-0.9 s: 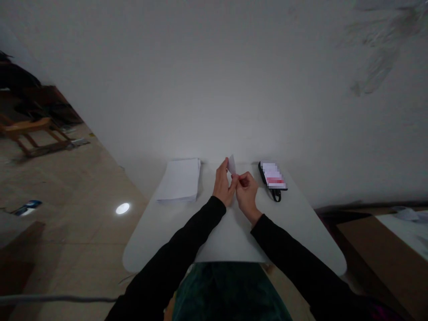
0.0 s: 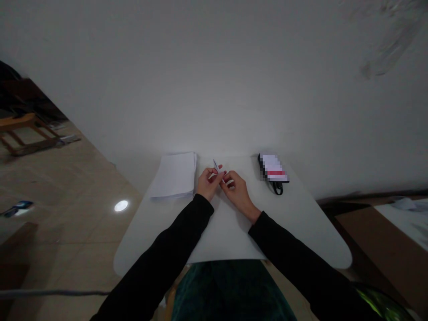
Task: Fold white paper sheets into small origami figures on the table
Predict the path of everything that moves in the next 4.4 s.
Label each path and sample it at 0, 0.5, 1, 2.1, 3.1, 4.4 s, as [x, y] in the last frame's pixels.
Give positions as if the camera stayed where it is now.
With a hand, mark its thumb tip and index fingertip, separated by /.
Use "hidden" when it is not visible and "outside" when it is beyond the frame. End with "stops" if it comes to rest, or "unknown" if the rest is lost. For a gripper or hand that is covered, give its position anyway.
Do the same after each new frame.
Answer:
folded white origami paper: [219, 170] [220, 170] [220, 171] [226, 173] [221, 175] [228, 178]
right hand: [220, 180]/[224, 182] [221, 178]/[223, 172] [222, 177]/[223, 174] [228, 174]/[227, 174] [228, 180]/[222, 172] [228, 173]/[228, 177]

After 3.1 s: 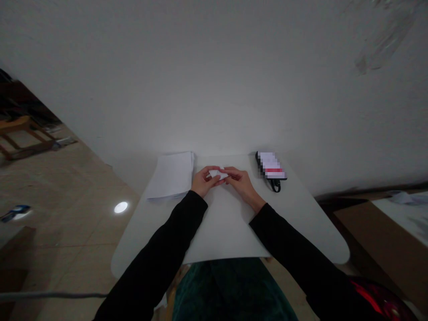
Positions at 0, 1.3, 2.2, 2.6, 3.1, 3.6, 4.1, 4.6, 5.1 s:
folded white origami paper: [219, 175] [225, 177] [227, 175] [226, 180] [226, 178] [225, 180] [221, 177] stops
left hand: [222, 177]/[219, 170] [224, 179]/[220, 177] [223, 179]/[222, 173] [226, 180]/[223, 178] [227, 184]/[221, 175] [225, 178]/[222, 177] stops
right hand: [226, 179]/[219, 171] [225, 172]/[226, 176] [232, 168]/[230, 174] [227, 173]/[232, 180] [226, 172]/[231, 180] [225, 173]/[225, 177] [224, 176]/[225, 177] stops

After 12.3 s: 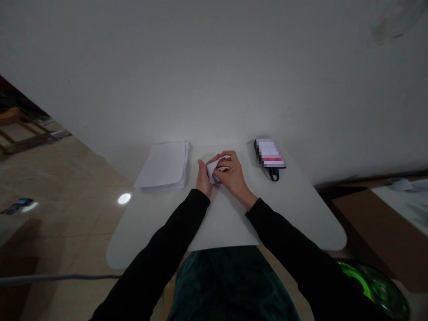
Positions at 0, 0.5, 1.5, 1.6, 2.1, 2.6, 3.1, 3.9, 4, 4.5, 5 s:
folded white origami paper: [213, 170] [212, 177] [212, 176] [211, 176] [209, 175] [208, 177] [209, 176] [208, 178] [209, 176] [213, 168] [214, 170]
left hand: [199, 158]/[219, 155] [201, 157]/[221, 156] [200, 157]/[223, 161] [201, 157]/[222, 160] [196, 156]/[217, 162] [195, 158]/[215, 162] [194, 159]/[213, 161] [196, 160]/[213, 163] [199, 159]/[213, 161] [206, 158]/[215, 157] [215, 164]/[216, 168]
right hand: [213, 171]/[212, 172] [214, 177]/[208, 178] [210, 177]/[208, 179] [210, 177]/[208, 179] [208, 178]/[202, 174] [207, 178]/[205, 179] [207, 179]/[205, 179] [206, 182]/[204, 182] [209, 179]/[206, 178] [216, 166]/[218, 160] [217, 165]/[219, 166]

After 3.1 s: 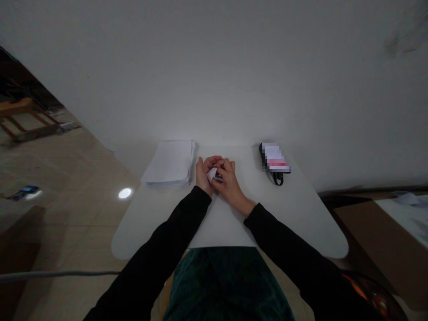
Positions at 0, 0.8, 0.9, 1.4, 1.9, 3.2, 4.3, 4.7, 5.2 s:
folded white origami paper: [214, 175] [213, 176] [214, 175] [219, 167] [220, 170] [222, 173] [221, 171] [223, 164] [223, 166]
left hand: [201, 157]/[220, 161] [203, 158]/[219, 163] [206, 158]/[220, 160] [213, 157]/[221, 157] [220, 164]/[221, 168] [223, 166]/[223, 168] [221, 168]/[222, 174] [224, 174]/[225, 168] [219, 167]/[221, 173]
right hand: [212, 178]/[210, 178] [211, 180]/[209, 181] [214, 178]/[211, 176] [222, 166]/[224, 160] [223, 165]/[224, 166] [226, 167]/[229, 173] [226, 168]/[225, 168] stops

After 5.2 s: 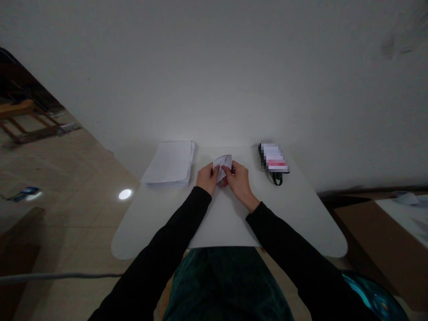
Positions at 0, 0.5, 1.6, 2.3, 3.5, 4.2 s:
folded white origami paper: [223, 167] [223, 166] [219, 169] [212, 162] [219, 165] [223, 163]
left hand: [218, 167]/[220, 173] [220, 166]/[221, 164] [217, 171]/[214, 169] [214, 167]/[214, 166] [218, 171]/[220, 173] [218, 170]/[220, 174]
right hand: [224, 166]/[224, 171] [223, 168]/[221, 173] [219, 173]/[221, 184] [222, 166]/[227, 160] [222, 168]/[222, 172] [226, 165]/[224, 169]

